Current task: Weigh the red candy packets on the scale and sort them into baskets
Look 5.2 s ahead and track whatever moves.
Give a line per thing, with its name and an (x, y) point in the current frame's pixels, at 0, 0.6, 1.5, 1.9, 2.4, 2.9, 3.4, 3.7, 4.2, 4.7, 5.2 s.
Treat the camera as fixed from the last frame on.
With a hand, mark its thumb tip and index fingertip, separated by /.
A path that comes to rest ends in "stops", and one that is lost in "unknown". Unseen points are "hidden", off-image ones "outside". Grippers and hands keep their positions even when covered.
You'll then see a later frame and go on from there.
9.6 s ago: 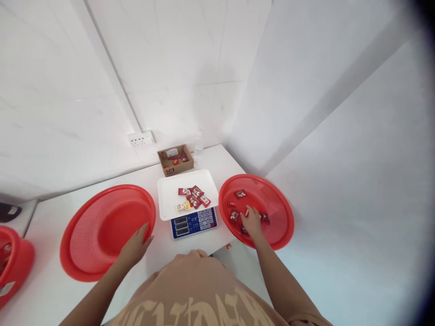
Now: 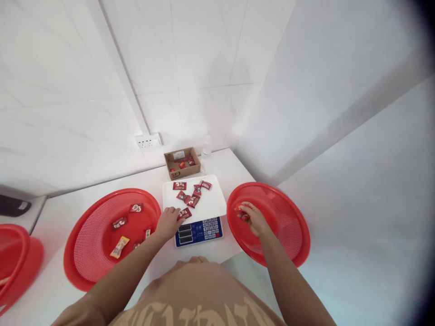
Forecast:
bunch of dark red candy packets: (191, 193) (191, 193) (191, 193) (189, 195) (186, 199) (191, 200) stops
orange-red candy packet: (239, 209) (205, 221) hidden hidden hidden hidden hidden hidden (185, 243) (181, 240) (156, 228)
dark red candy packet: (184, 214) (196, 221) hidden hidden hidden hidden hidden hidden (196, 254) (196, 255) (205, 240)
left hand: (183, 218)/(181, 212) (200, 226)/(197, 223) (177, 239)/(178, 227) (176, 239)/(178, 230) (169, 242)/(173, 235) (175, 241)/(178, 234) (173, 245)/(177, 237) (175, 244)/(178, 237) (189, 246)/(194, 244) (181, 243)/(184, 241) (156, 223)/(156, 220)
right hand: (240, 206)/(241, 207) (208, 220)/(205, 217) (205, 188)/(203, 185) (198, 189)/(198, 188) (183, 196)/(179, 194) (205, 203)/(206, 201) (197, 198)/(194, 190) (196, 203)/(194, 198) (185, 236)/(185, 226) (189, 235)/(188, 228) (197, 243)/(197, 229)

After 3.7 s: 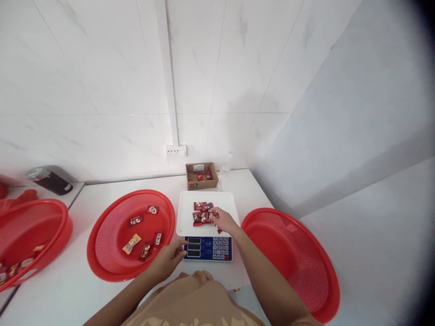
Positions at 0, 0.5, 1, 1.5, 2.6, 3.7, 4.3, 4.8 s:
red plastic basket: (132, 235) (132, 235) (132, 235) (132, 235) (132, 235) (132, 235) (132, 233) (103, 207)
orange-red candy packet: hidden (196, 253) (193, 249) (172, 230) (200, 254) (196, 260) (204, 251) (198, 249)
dark red candy packet: hidden (205, 267) (205, 269) (217, 255) (207, 270) (190, 277) (210, 266) (206, 264)
left hand: (186, 251)/(189, 246) (201, 256)/(204, 257) (193, 251)/(195, 250) (173, 226)/(174, 222) (202, 261)/(201, 260) (196, 264)/(193, 278) (169, 254)/(168, 229) (119, 228)/(119, 220)
right hand: (210, 216)/(209, 211) (198, 245)/(198, 236) (202, 245)/(201, 239) (209, 255)/(211, 241) (199, 247)/(203, 254) (192, 253)/(190, 274) (207, 238)/(207, 256) (202, 238)/(203, 254)

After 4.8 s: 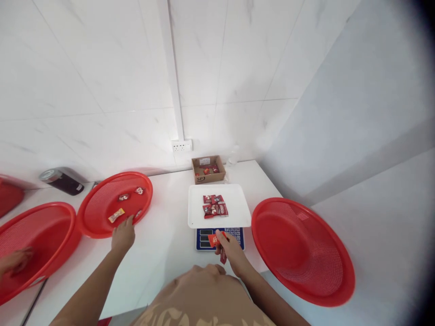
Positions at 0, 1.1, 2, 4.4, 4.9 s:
red plastic basket: (116, 205) (112, 196) stops
red plastic basket: (33, 249) (33, 249) (33, 249) (138, 259) (125, 265)
orange-red candy packet: (213, 240) (239, 247) (256, 245) (221, 248) (224, 248)
dark red candy packet: (222, 254) (242, 255) (260, 253) (226, 258) (228, 257)
left hand: (133, 224)/(132, 216) (218, 217)/(216, 204) (223, 216)/(222, 206) (134, 216)/(119, 211) (170, 245)/(168, 224)
right hand: (217, 229)/(218, 245) (238, 235)/(241, 241) (254, 233)/(254, 241) (219, 238)/(221, 244) (220, 238)/(223, 244)

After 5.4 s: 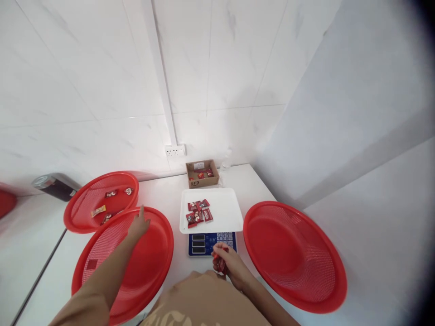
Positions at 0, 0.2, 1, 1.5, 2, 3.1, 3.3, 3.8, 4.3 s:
red plastic basket: (124, 264) (130, 259) stops
bunch of dark red candy packets: (199, 212) (199, 212) (201, 207) (203, 206) (206, 208) (151, 239) (152, 240) (159, 240) (151, 237)
orange-red candy packet: (215, 256) (216, 257) (218, 252) (215, 250) (237, 254) (216, 210) (214, 203) stops
dark red candy packet: (220, 265) (221, 266) (222, 260) (220, 256) (245, 260) (215, 216) (199, 211) stops
left hand: (149, 217)/(142, 207) (156, 212)/(148, 201) (183, 215)/(189, 209) (186, 223)/(182, 207) (214, 217)/(214, 206) (151, 233)/(150, 233) (153, 233)/(153, 233) (156, 234)/(157, 227) (177, 232)/(179, 224)
right hand: (213, 245)/(216, 252) (215, 247)/(218, 254) (216, 241)/(218, 249) (213, 240)/(216, 246) (235, 244)/(237, 252) (219, 204)/(218, 208) (219, 207)/(221, 203) (224, 222)/(228, 216) (196, 221)/(194, 214)

